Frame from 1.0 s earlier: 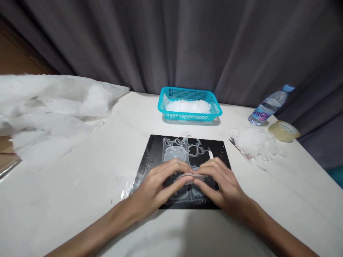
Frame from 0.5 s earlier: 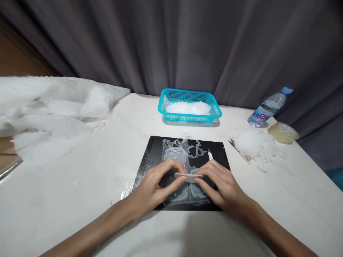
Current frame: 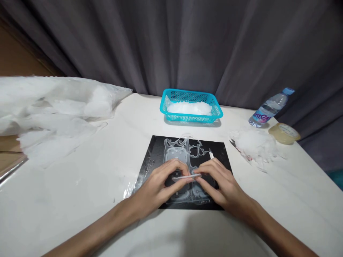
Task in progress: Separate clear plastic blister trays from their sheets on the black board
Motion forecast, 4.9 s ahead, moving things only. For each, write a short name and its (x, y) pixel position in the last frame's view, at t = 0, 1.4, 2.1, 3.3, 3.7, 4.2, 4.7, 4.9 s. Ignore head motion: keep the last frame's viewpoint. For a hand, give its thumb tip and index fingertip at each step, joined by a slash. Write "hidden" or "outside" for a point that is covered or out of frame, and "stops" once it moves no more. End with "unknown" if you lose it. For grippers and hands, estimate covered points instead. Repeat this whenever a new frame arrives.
small translucent plastic blister tray: (186, 177) (192, 180) (190, 177) (192, 180) (191, 181) (191, 178) (191, 180) (194, 180)
left hand: (189, 180)/(188, 179) (186, 186)/(190, 183) (184, 180)/(186, 180) (184, 183)/(190, 184) (185, 183)/(189, 183) (185, 184)/(188, 177) (182, 181)/(189, 181) (182, 181)/(188, 181)

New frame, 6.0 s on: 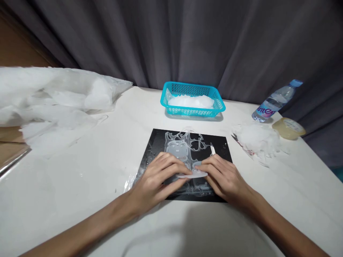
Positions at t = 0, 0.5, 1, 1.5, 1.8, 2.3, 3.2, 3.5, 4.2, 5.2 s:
right hand: (205, 171)/(197, 171) (200, 175)/(196, 173) (204, 172)/(202, 171) (198, 176)/(194, 169) (198, 176)/(195, 176) (197, 178)/(193, 176) (206, 171)/(196, 165) stops

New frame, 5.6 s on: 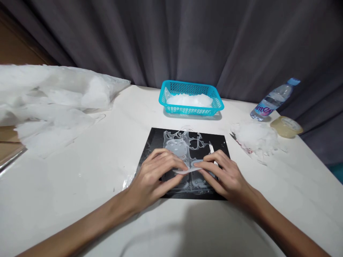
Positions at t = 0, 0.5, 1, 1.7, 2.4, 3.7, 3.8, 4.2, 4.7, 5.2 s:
small translucent plastic blister tray: (189, 171) (190, 170) (189, 168) (189, 169) (189, 169) (194, 173) (195, 172) (189, 178) (197, 180) (195, 177)
left hand: (182, 174)/(187, 171) (180, 171)/(185, 171) (180, 168)/(184, 166) (181, 170)/(182, 168) (183, 171)/(182, 168) (184, 179)/(188, 177) (185, 179)/(189, 179) (189, 182)/(192, 174) (185, 179)/(192, 178) (185, 180)/(192, 180)
right hand: (203, 170)/(196, 166) (199, 173)/(194, 166) (200, 170)/(197, 169) (201, 172)/(198, 171) (199, 172)/(196, 169) (205, 169)/(198, 167) (206, 168)/(198, 166) (203, 172)/(198, 171) (202, 181)/(201, 176) (205, 178)/(200, 174)

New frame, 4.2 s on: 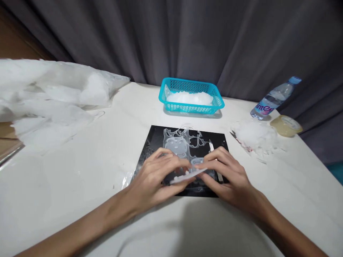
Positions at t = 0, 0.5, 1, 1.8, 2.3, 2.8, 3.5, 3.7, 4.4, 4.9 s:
small translucent plastic blister tray: (189, 176) (196, 177) (194, 174) (193, 169) (192, 170) (191, 170) (193, 167) stops
left hand: (188, 179)/(192, 171) (184, 176)/(192, 175) (185, 177)/(191, 177) (184, 177)/(191, 179) (184, 177)/(191, 178) (184, 172)/(186, 173) stops
right hand: (203, 170)/(198, 168) (202, 178)/(201, 173) (204, 175)/(200, 171) (208, 168)/(196, 169) (206, 170)/(195, 168) (202, 173)/(194, 168) (205, 169)/(199, 164) (205, 169)/(198, 166) (204, 170)/(198, 167) (203, 172)/(197, 167)

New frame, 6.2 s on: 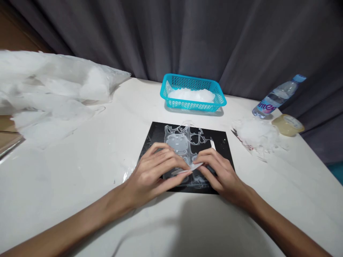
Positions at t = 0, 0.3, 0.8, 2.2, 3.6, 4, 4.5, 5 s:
left hand: (186, 171)/(188, 171) (185, 171)/(187, 171) (183, 171)/(187, 170) (186, 171)/(193, 171) (183, 169)/(189, 170) (182, 168)/(188, 168) stops
right hand: (200, 165)/(193, 165) (202, 163)/(196, 163) (208, 164)/(200, 163) (205, 168)/(201, 167) (196, 171)/(194, 168) (201, 166)/(195, 167) (198, 167)/(193, 167) (196, 168)/(193, 167)

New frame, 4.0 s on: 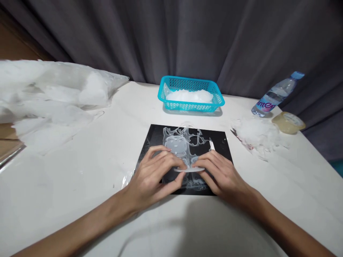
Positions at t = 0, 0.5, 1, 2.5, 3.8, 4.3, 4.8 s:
small translucent plastic blister tray: (189, 169) (188, 170) (188, 169) (189, 170) (186, 179) (184, 177) (190, 175)
left hand: (181, 170)/(186, 171) (181, 171)/(187, 171) (179, 170)/(183, 171) (181, 169)/(185, 164) (187, 179)/(188, 179) (187, 175)/(189, 176) (187, 175)/(192, 175)
right hand: (200, 168)/(194, 169) (197, 169)/(192, 169) (195, 170)/(192, 169) (198, 171)/(193, 169) (197, 175)/(190, 175) (197, 172)/(190, 173) (198, 176)/(193, 172)

